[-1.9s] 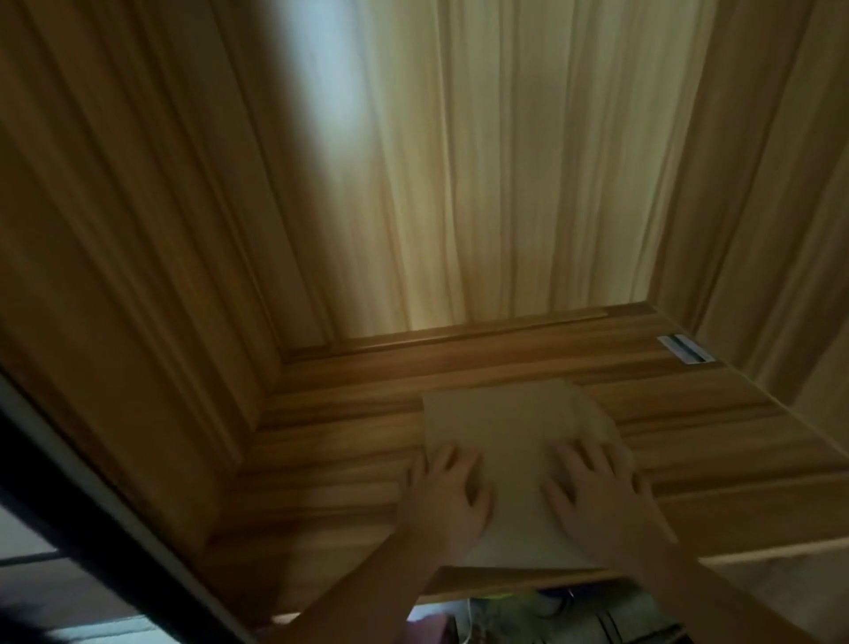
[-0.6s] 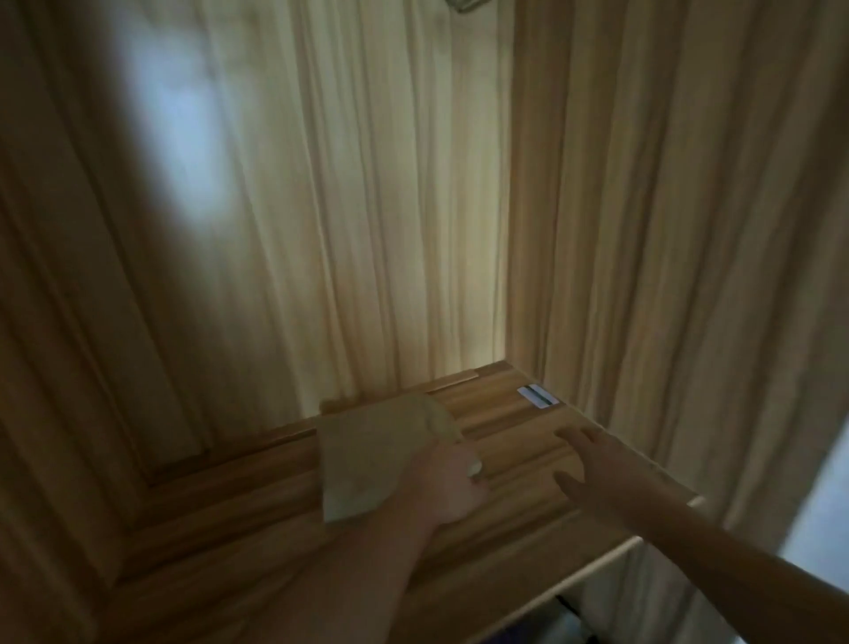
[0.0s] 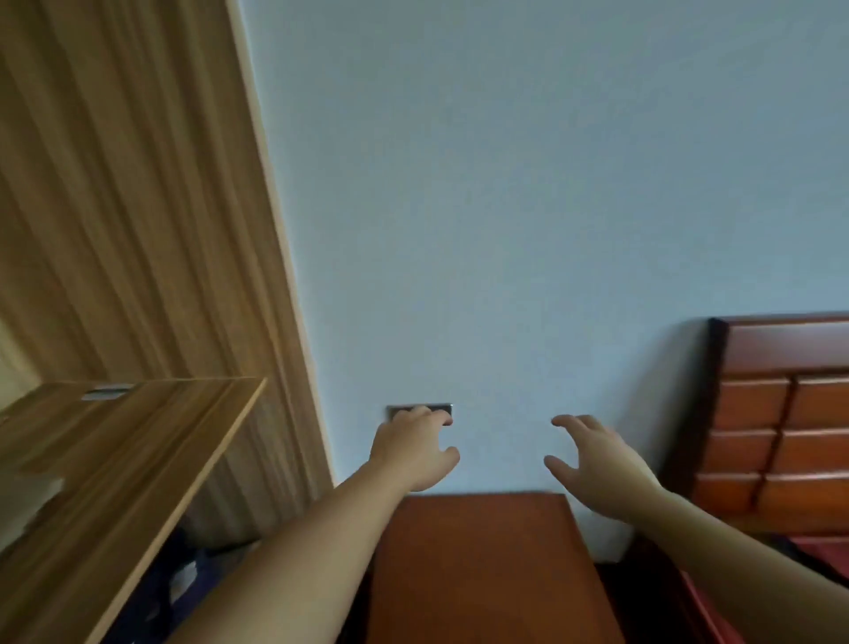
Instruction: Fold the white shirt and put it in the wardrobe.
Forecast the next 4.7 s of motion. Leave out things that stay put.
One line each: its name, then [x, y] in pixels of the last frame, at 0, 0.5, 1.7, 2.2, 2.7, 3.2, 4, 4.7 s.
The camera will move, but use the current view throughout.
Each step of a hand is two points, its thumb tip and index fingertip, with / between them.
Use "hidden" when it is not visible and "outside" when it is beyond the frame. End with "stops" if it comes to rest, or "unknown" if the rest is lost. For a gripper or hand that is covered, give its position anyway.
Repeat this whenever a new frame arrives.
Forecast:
left hand: [456, 445]/[451, 415] outside unknown

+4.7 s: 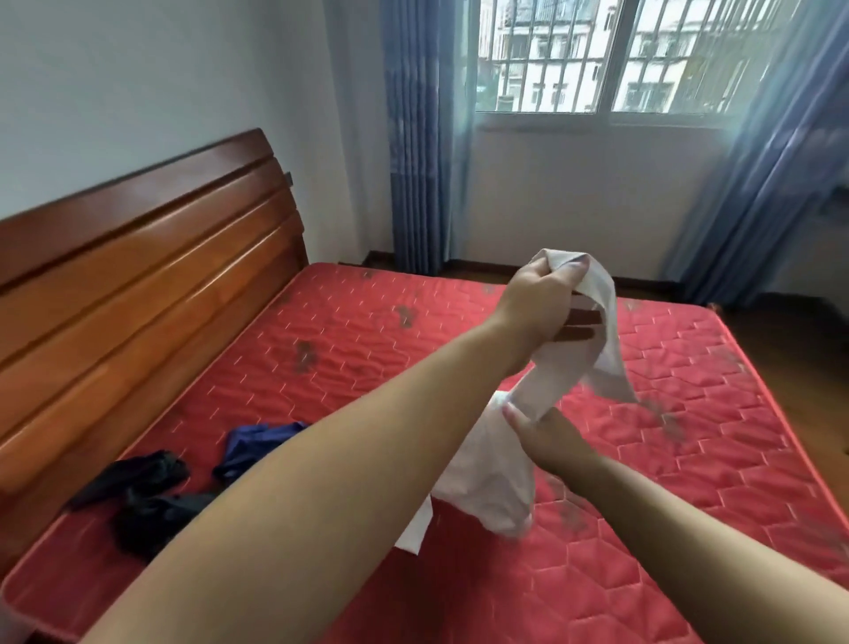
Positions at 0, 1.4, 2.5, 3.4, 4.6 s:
white button-up shirt: [504, 445] [738, 302] [707, 364] [704, 381] [707, 386]
left hand: [579, 261]/[585, 275] [764, 240]/[782, 246] [727, 308]/[733, 310] [811, 249]/[765, 252] [735, 298]/[702, 283]
right hand: [501, 405]/[500, 407] outside outside/[842, 193] outside outside

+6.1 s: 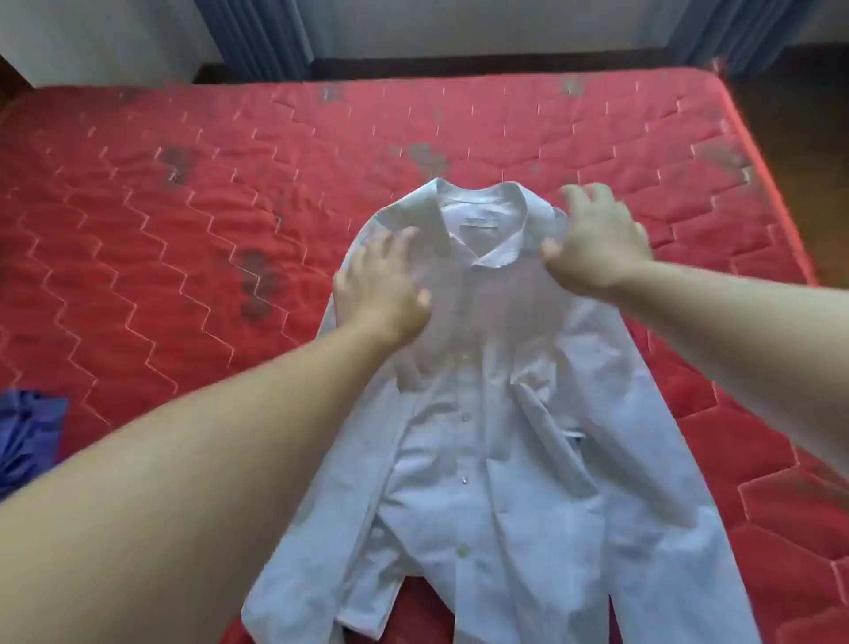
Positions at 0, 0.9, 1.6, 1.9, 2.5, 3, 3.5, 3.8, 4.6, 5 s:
white button-up shirt: [484, 418] [475, 451] [485, 447] [487, 461] [482, 469] [484, 482] [482, 500] [483, 495] [501, 512] [510, 525]
left hand: [423, 282]/[411, 225] [421, 527]/[411, 526] [407, 536]/[401, 515] [398, 587]/[401, 574] [352, 635]/[381, 571] outside [488, 601]/[490, 582] outside/[612, 555] outside/[646, 616] outside/[624, 622]
right hand: [550, 237]/[563, 203] [633, 536]/[646, 569] [675, 539]/[672, 531] outside/[487, 578] [530, 597]/[523, 546] outside [638, 577]/[645, 537] [640, 634]/[644, 557] [754, 635]/[796, 583] [611, 547]/[633, 560]

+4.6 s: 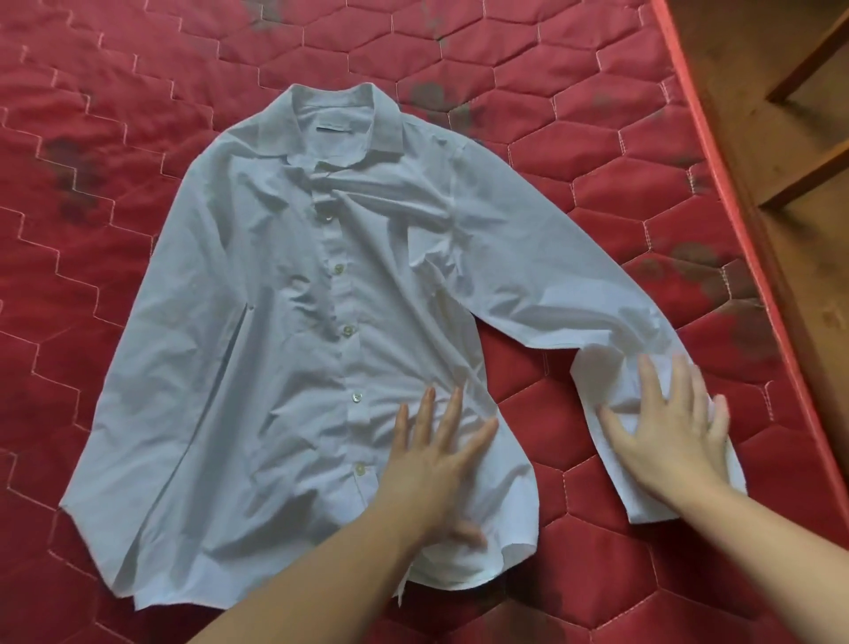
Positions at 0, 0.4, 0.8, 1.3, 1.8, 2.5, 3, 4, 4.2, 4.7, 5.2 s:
white button-up shirt: [358, 352] [360, 358] [373, 369] [374, 303] [382, 305] [342, 316] [274, 332] [332, 351] [338, 351] [349, 354] [345, 350]
left hand: [489, 537]/[496, 411] [491, 473]/[477, 421] [402, 336]/[395, 290] [402, 246]/[393, 204] [384, 235]/[379, 195] [180, 280]/[152, 239] [78, 356]/[70, 354] [211, 329]/[223, 334] [244, 337]/[255, 363] [236, 356]/[241, 340] [182, 346]/[173, 325]
right hand: [599, 409]/[639, 357] [459, 358]/[489, 369] [501, 365]/[519, 388] [412, 195]/[421, 162] [421, 170]/[440, 137] [262, 275]/[271, 233] [123, 368]/[134, 336] [273, 475]/[263, 453] [285, 498]/[284, 492] [256, 489]/[270, 441] [343, 464]/[342, 496]

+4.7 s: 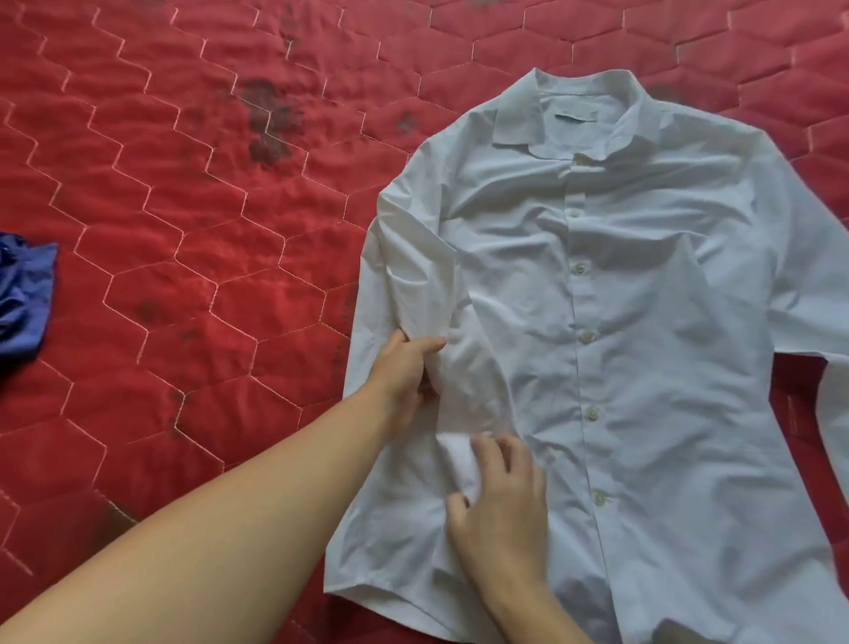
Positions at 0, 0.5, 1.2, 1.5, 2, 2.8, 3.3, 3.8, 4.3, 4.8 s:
white button-up shirt: [584, 365] [583, 360] [536, 313] [522, 301] [509, 291] [494, 274] [483, 266] [539, 329] [553, 350] [567, 367]
left hand: [446, 340]/[443, 324] [396, 319]/[368, 293] [365, 219]/[352, 194] [371, 201]/[379, 214] [330, 192]/[338, 218] [339, 189]/[344, 216] [321, 191]/[324, 219] [329, 195]/[312, 186] [646, 435]/[650, 402] [733, 618]/[717, 590]
right hand: [454, 489]/[467, 439] [549, 483]/[547, 518] [391, 189]/[415, 209] [395, 196]/[395, 211] [422, 144]/[446, 171] [361, 165]/[367, 125] [350, 253]/[364, 206] [384, 407]/[395, 354] [727, 474]/[740, 441] [754, 563]/[780, 595]

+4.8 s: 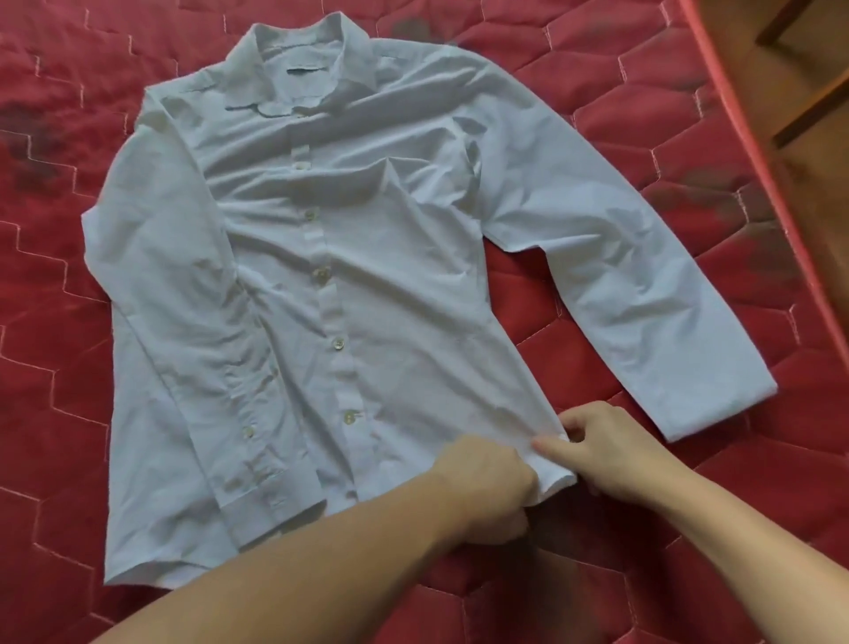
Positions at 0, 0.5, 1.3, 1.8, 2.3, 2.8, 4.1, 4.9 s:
white button-up shirt: [345, 312] [350, 314] [323, 285] [328, 311] [326, 310] [323, 315] [325, 320] [331, 326]
left hand: [522, 495]/[521, 475] [597, 503]/[554, 500] [504, 190]/[518, 236] [402, 298]/[412, 313] [389, 330]/[396, 342] [388, 376]/[390, 331] [354, 446]/[400, 414] [399, 465]/[419, 453]
right hand: [532, 441]/[560, 462] [634, 340]/[663, 320] [404, 310]/[464, 312] [474, 294]/[508, 285] [528, 237]/[532, 277] [499, 447]/[526, 469] [479, 438]/[509, 439] [498, 525]/[511, 526]

